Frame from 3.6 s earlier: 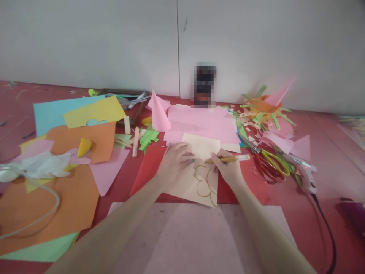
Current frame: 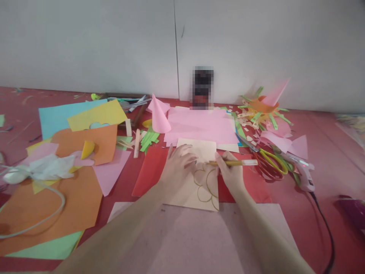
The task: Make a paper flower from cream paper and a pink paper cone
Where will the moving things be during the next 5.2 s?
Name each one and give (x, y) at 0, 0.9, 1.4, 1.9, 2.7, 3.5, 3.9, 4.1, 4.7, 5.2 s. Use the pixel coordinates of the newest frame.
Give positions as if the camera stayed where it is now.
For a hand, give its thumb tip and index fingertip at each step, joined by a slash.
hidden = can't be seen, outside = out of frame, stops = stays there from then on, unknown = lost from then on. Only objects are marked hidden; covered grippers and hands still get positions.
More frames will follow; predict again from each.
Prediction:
right hand: (217, 155)/(222, 166) (210, 157)/(214, 167) (210, 157)/(215, 167) (212, 156)/(217, 167) (213, 156)/(218, 167) stops

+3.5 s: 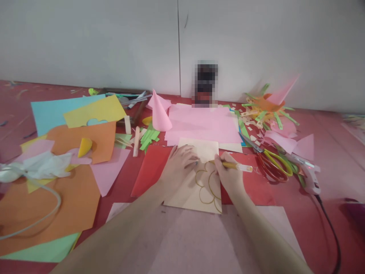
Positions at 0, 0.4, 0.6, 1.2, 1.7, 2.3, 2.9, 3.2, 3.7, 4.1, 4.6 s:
yellow marker pen: (231, 165) (231, 165) (234, 164) (234, 163) (234, 164) (235, 163) (236, 163) (237, 163) stops
right hand: (216, 157)/(221, 168) (217, 157)/(223, 168) (218, 156)/(223, 168) (218, 154)/(222, 166) (218, 155)/(222, 167) (223, 155)/(227, 167) (222, 154)/(226, 167) (223, 154)/(226, 166) (223, 155)/(227, 167) stops

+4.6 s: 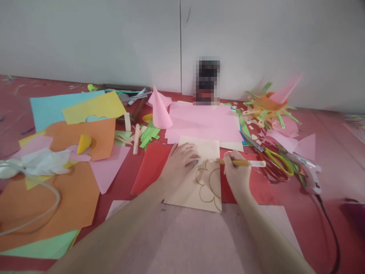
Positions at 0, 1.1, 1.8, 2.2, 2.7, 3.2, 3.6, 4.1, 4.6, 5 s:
yellow marker pen: (241, 163) (240, 164) (240, 164) (240, 164) (240, 162) (238, 162) (238, 161) (232, 162) (231, 162) (234, 162)
right hand: (226, 155)/(230, 166) (226, 156)/(231, 167) (226, 158)/(234, 169) (226, 157)/(233, 168) (225, 153)/(228, 166) (222, 154)/(226, 166) (222, 153)/(226, 165) (215, 158)/(221, 170) (213, 157)/(219, 168) (217, 154)/(221, 166)

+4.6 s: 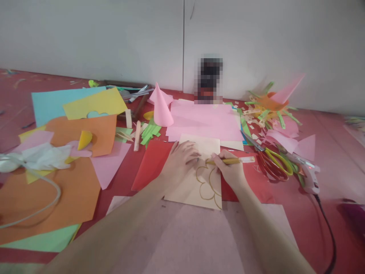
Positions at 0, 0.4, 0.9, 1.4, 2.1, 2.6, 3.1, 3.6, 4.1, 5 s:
yellow marker pen: (231, 161) (234, 160) (238, 161) (239, 161) (239, 161) (235, 161) (232, 161) (240, 160) (239, 161) (242, 160)
right hand: (213, 155)/(219, 166) (217, 153)/(222, 164) (223, 153)/(228, 164) (224, 154)/(230, 165) (225, 154)/(232, 166) (218, 152)/(223, 164) (216, 154)/(220, 166) (225, 151)/(228, 164) (225, 153)/(230, 164) (228, 154)/(234, 164)

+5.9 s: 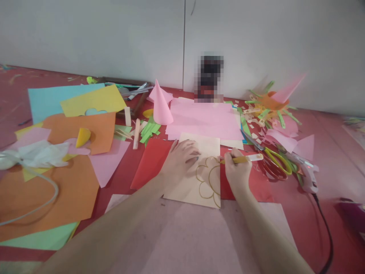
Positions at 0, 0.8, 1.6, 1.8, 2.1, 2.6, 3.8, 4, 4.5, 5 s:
cream paper with flower drawing: (196, 168) (196, 168) (196, 168) (196, 168) (196, 168) (196, 168) (196, 164) (196, 166) (198, 148) (200, 152)
yellow marker pen: (242, 159) (244, 160) (244, 159) (242, 159) (241, 158) (241, 157) (258, 155) (267, 156) (278, 160) (265, 158)
left hand: (195, 158)/(199, 157) (195, 157)/(199, 156) (195, 158)/(199, 156) (195, 158)/(199, 156) (194, 158)/(199, 157) (195, 158)/(199, 157) (220, 210)/(223, 182) (207, 200)/(219, 188) (179, 173)/(198, 180) (204, 193)/(210, 176)
right hand: (229, 155)/(234, 165) (230, 153)/(235, 165) (231, 153)/(236, 164) (229, 152)/(234, 164) (230, 155)/(235, 164) (230, 156)/(236, 165) (245, 145)/(247, 156) (253, 145)/(255, 156) (264, 147)/(264, 158) (250, 145)/(249, 158)

